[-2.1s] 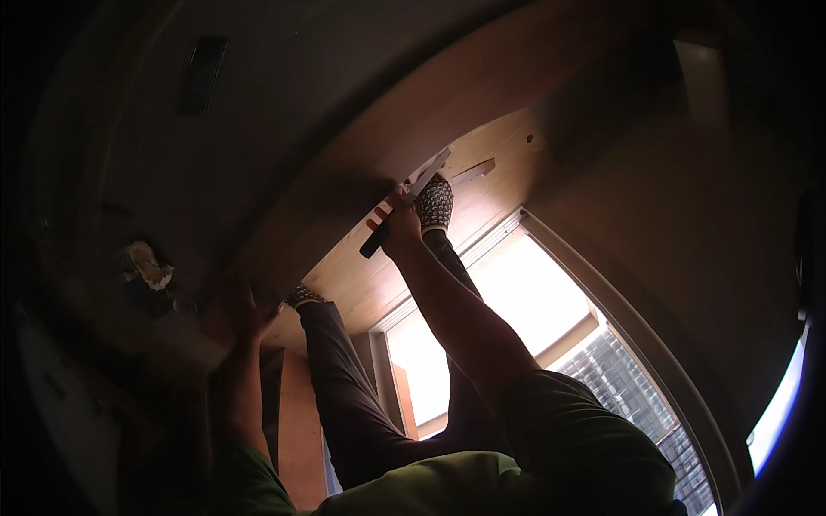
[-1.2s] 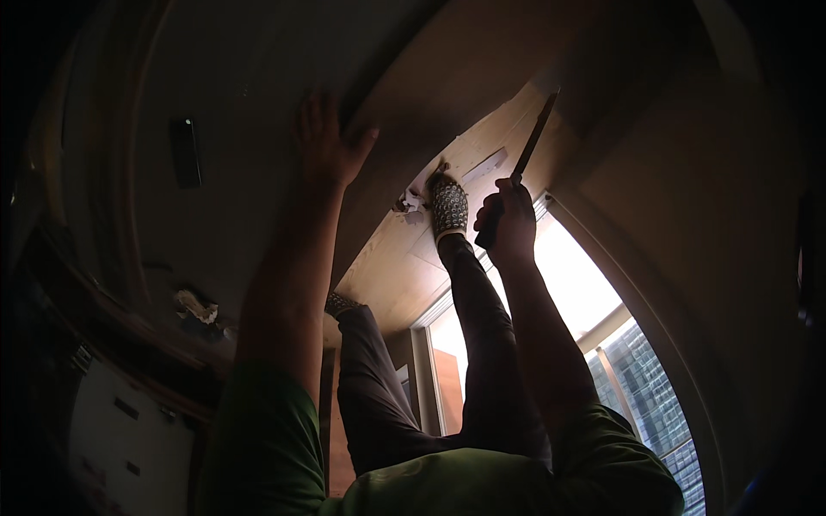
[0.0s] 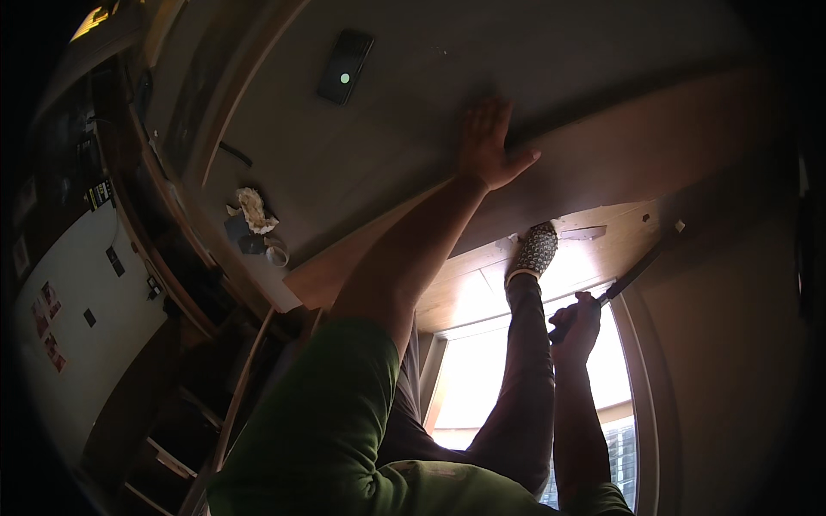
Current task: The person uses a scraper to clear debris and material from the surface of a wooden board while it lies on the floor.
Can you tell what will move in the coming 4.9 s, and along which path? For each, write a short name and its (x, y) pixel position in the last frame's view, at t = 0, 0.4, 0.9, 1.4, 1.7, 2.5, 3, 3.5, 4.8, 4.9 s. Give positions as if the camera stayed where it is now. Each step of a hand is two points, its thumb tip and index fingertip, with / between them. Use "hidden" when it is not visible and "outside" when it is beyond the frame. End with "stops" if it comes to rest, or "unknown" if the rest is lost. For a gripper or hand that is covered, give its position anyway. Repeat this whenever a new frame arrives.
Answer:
long metal file scraper with black handle: (607, 295) (567, 331) (567, 331) (568, 329) (569, 328) (570, 330) (635, 244) (661, 205) (666, 201) (668, 200)
left hand: (530, 151)/(502, 99) (385, 73)/(348, 47) (388, 58)/(361, 40) (380, 59)/(350, 38) (380, 63)/(349, 40) (401, 71)/(371, 47) (550, 138)/(534, 96) (539, 151)/(523, 100) unknown
right hand: (587, 294)/(579, 295) (547, 335)/(542, 333) (547, 334)/(542, 332) (549, 331)/(544, 329) (550, 330)/(546, 326) (553, 331)/(547, 329) (627, 244)/(613, 242) (657, 201)/(644, 201) (661, 190)/(653, 198) (662, 192)/(655, 199)

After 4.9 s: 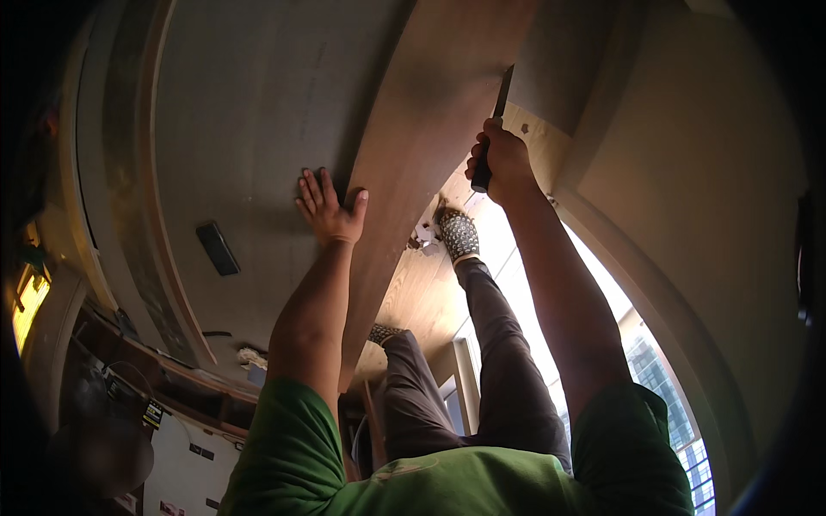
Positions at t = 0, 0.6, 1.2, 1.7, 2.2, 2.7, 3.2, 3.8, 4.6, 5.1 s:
long metal file scraper with black handle: (494, 125) (471, 160) (455, 171) (465, 182) (444, 199) (434, 218) (444, 199) (430, 230) (425, 258) (415, 259)
right hand: (483, 124)/(479, 139) (467, 155)/(461, 172) (448, 154)/(447, 168) (455, 186)/(449, 203) (436, 202)/(429, 214) (428, 216)/(425, 230) (433, 203)/(428, 216) (423, 225)/(417, 239) (412, 265)/(410, 272) (406, 249)/(403, 263)

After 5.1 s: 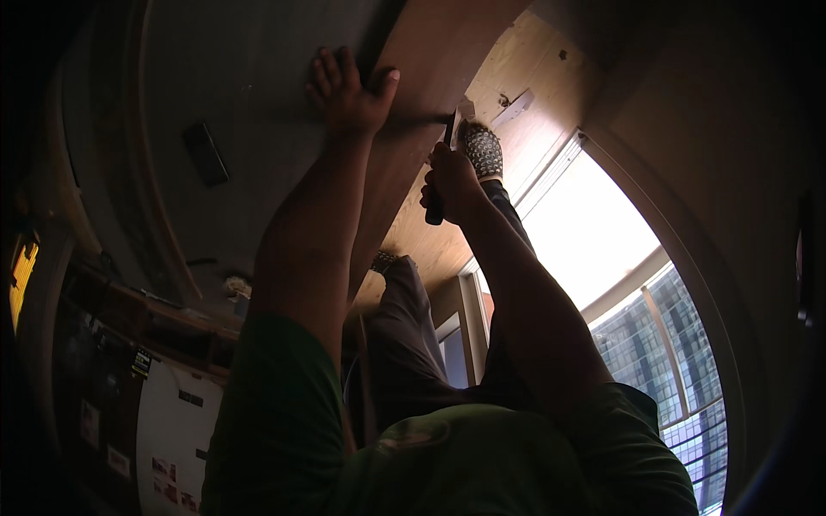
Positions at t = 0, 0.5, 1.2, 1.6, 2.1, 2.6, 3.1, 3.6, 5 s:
long metal file scraper with black handle: (443, 160) (441, 167) (410, 214) (442, 148) (439, 152) (413, 177) (469, 170) (550, 74) outside
right hand: (434, 148)/(429, 164) (426, 158)/(424, 172) (402, 198)/(399, 211) (419, 149)/(416, 159) (416, 170)/(412, 173) (390, 206)/(395, 199) (462, 178)/(452, 182) (537, 83)/(522, 89) outside

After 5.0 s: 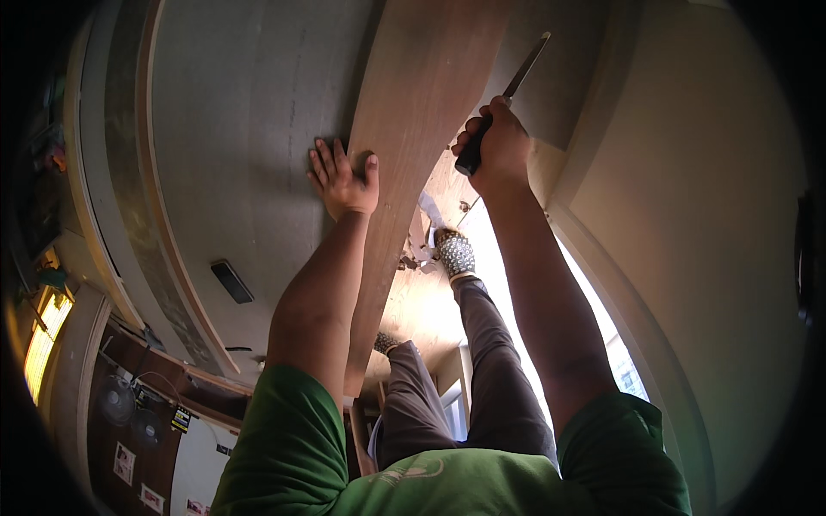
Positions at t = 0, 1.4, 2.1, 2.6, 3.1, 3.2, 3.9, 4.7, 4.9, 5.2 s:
long metal file scraper with black handle: (502, 103) (492, 90) (474, 91) (475, 83) (469, 97) (469, 98) (469, 96) (464, 123) (453, 139) (443, 175)
right hand: (496, 99)/(483, 111) (489, 81)/(481, 95) (471, 81)/(465, 94) (470, 72)/(465, 84) (459, 89)/(459, 104) (456, 92)/(457, 108) (458, 88)/(455, 100) (453, 111)/(450, 125) (444, 133)/(442, 149) (430, 172)/(431, 187)

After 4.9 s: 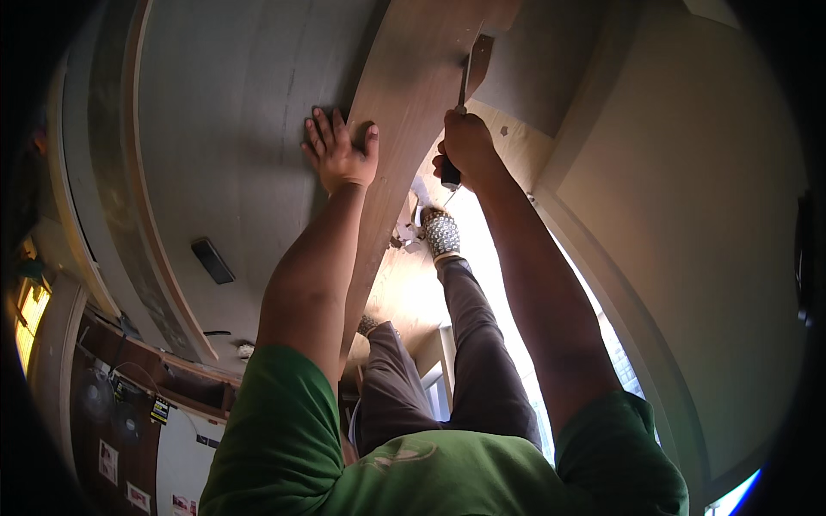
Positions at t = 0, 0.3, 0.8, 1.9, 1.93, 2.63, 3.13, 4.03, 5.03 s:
long metal file scraper with black handle: (460, 116) (447, 150) (442, 161) (487, 84) (488, 83) (491, 79) (472, 93) (456, 139) (446, 169)
right hand: (451, 109)/(447, 125) (434, 146)/(433, 162) (435, 151)/(427, 167) (475, 78)/(472, 93) (479, 80)/(475, 95) (478, 67)/(476, 77) (459, 82)/(460, 87) (448, 133)/(448, 138) (432, 167)/(431, 173)

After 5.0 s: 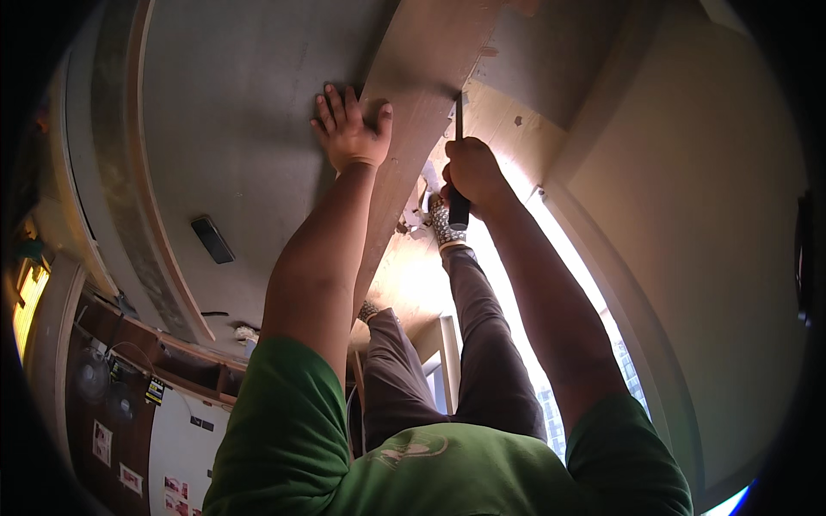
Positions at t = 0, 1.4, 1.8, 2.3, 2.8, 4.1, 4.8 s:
long metal file scraper with black handle: (458, 152) (414, 220) (486, 174) (500, 292) (520, 301) (497, 331) (431, 360)
right hand: (444, 150)/(442, 156) (404, 245)/(408, 241) (471, 174)/(468, 184) (490, 299)/(491, 307) (512, 312)/(511, 316) (483, 353)/(486, 353) (437, 377)/(451, 376)

